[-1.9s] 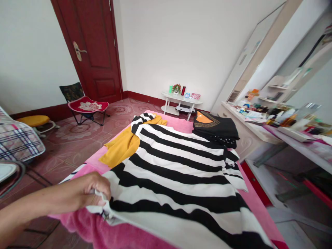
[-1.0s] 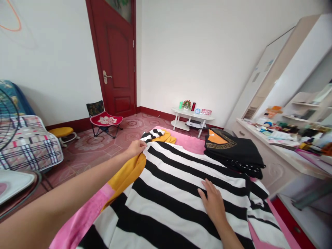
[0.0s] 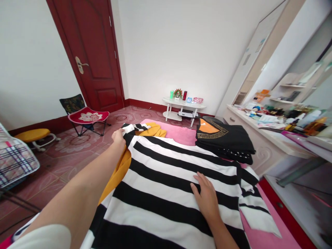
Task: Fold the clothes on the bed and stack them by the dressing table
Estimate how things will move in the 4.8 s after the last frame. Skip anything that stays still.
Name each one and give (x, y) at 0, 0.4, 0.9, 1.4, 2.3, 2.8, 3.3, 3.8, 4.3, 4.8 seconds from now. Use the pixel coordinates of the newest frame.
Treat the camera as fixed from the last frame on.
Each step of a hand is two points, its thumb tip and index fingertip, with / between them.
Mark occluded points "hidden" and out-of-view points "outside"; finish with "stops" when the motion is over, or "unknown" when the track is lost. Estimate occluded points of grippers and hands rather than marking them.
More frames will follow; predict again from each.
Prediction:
black-and-white striped sweater: (174, 190) (170, 208) (165, 217) (160, 214) (185, 202) (186, 190) (188, 188) (189, 200) (185, 219) (191, 219)
left hand: (128, 128)/(128, 126) (158, 177)/(166, 172) (105, 214)/(113, 199) (99, 230)/(104, 217) (171, 184)/(171, 181) (166, 171)/(169, 171) (174, 172)/(176, 173) (162, 167)/(169, 161) (163, 169)/(169, 163) (170, 172)/(173, 162)
right hand: (193, 183)/(193, 177) (194, 185)/(194, 178) (178, 185)/(178, 191) unknown

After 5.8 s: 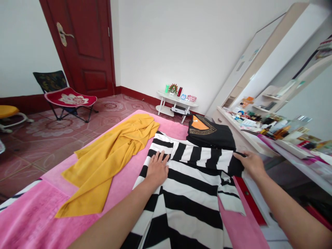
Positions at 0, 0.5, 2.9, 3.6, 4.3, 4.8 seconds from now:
black-and-white striped sweater: (184, 194) (180, 207) (171, 213) (174, 211) (166, 212) (164, 199)
left hand: (167, 166)/(170, 155) (149, 148)/(153, 144) unknown
right hand: (234, 153)/(237, 154) (166, 177)/(164, 172) (240, 248)/(235, 231) outside/(228, 248) outside/(180, 228) outside/(165, 230)

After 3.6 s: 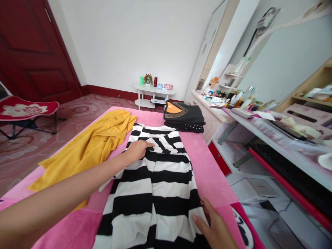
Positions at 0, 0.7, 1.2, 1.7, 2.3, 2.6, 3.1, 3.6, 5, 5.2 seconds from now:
black-and-white striped sweater: (154, 181) (143, 183) (142, 175) (145, 169) (145, 173) (145, 178) (140, 186) (139, 180) (144, 170) (143, 168)
left hand: (145, 148)/(155, 145) (129, 123)/(139, 123) (124, 120)/(131, 121) (149, 141)/(146, 133) unknown
right hand: (195, 213)/(195, 192) (158, 217)/(157, 190) (145, 226)/(146, 196) (161, 146)/(163, 139) (155, 136)/(158, 131) (158, 144)/(159, 138) (155, 187)/(154, 170) outside/(129, 244) (150, 151)/(155, 143) (150, 151)/(155, 143)

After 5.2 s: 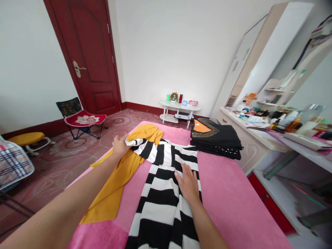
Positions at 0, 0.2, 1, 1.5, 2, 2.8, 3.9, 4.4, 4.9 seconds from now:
black-and-white striped sweater: (167, 190) (166, 192) (170, 195) (172, 190) (172, 183) (173, 179) (170, 205) (171, 201) (178, 175)
left hand: (131, 144)/(126, 138) (137, 128)/(134, 133) outside (182, 174)/(187, 167) (185, 177)/(185, 163) (183, 173)/(177, 159) (135, 222)/(155, 215) outside (160, 163)/(158, 167)
right hand: (177, 173)/(181, 164) (178, 172)/(181, 164) (188, 171)/(193, 162) (190, 176)/(189, 167) (191, 146)/(193, 148) (169, 150)/(166, 146) outside/(182, 245) outside (197, 166)/(194, 165)

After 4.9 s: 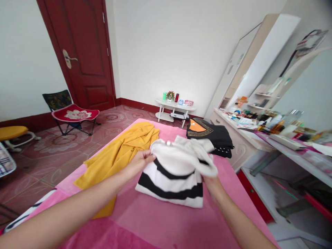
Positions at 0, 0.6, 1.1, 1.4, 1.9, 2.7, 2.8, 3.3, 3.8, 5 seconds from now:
black-and-white striped sweater: (174, 173) (168, 174) (169, 172) (168, 172) (171, 168) (177, 180) (176, 182) (176, 182) (176, 182) (174, 182)
left hand: (158, 161)/(155, 165) (153, 166)/(152, 155) (158, 157)/(158, 149) (159, 151)/(155, 144) (164, 142)/(157, 131) (159, 171)/(168, 174) (174, 156)/(181, 154) (176, 166)/(175, 156) (175, 166)/(175, 156) (157, 178)/(153, 166)
right hand: (193, 164)/(190, 164) (190, 178)/(190, 170) (182, 161)/(185, 152) (183, 154)/(189, 150) (191, 144)/(192, 145) (214, 182)/(206, 173) (205, 158)/(202, 147) (182, 168)/(184, 159) (182, 168)/(184, 160) (189, 173)/(202, 171)

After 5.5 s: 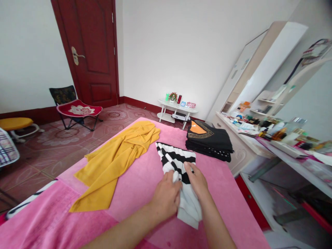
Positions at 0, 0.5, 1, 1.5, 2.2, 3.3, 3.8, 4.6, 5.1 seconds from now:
black-and-white striped sweater: (180, 176) (185, 175) (190, 174) (215, 118) (211, 133) (213, 136) stops
left hand: (175, 194)/(182, 187) (176, 182)/(185, 185) (166, 158)/(164, 151) (165, 157)/(164, 150) (165, 157)/(164, 150) (166, 157)/(164, 150) (166, 157)/(163, 150) (132, 145)/(135, 140) (128, 143)/(127, 144)
right hand: (185, 164)/(186, 163) (186, 170)/(185, 170) (195, 179)/(195, 174) (223, 125)/(225, 125) (218, 146)/(215, 134) (210, 133)/(213, 130) (171, 185)/(171, 173) (177, 186)/(173, 180) (178, 186)/(173, 180)

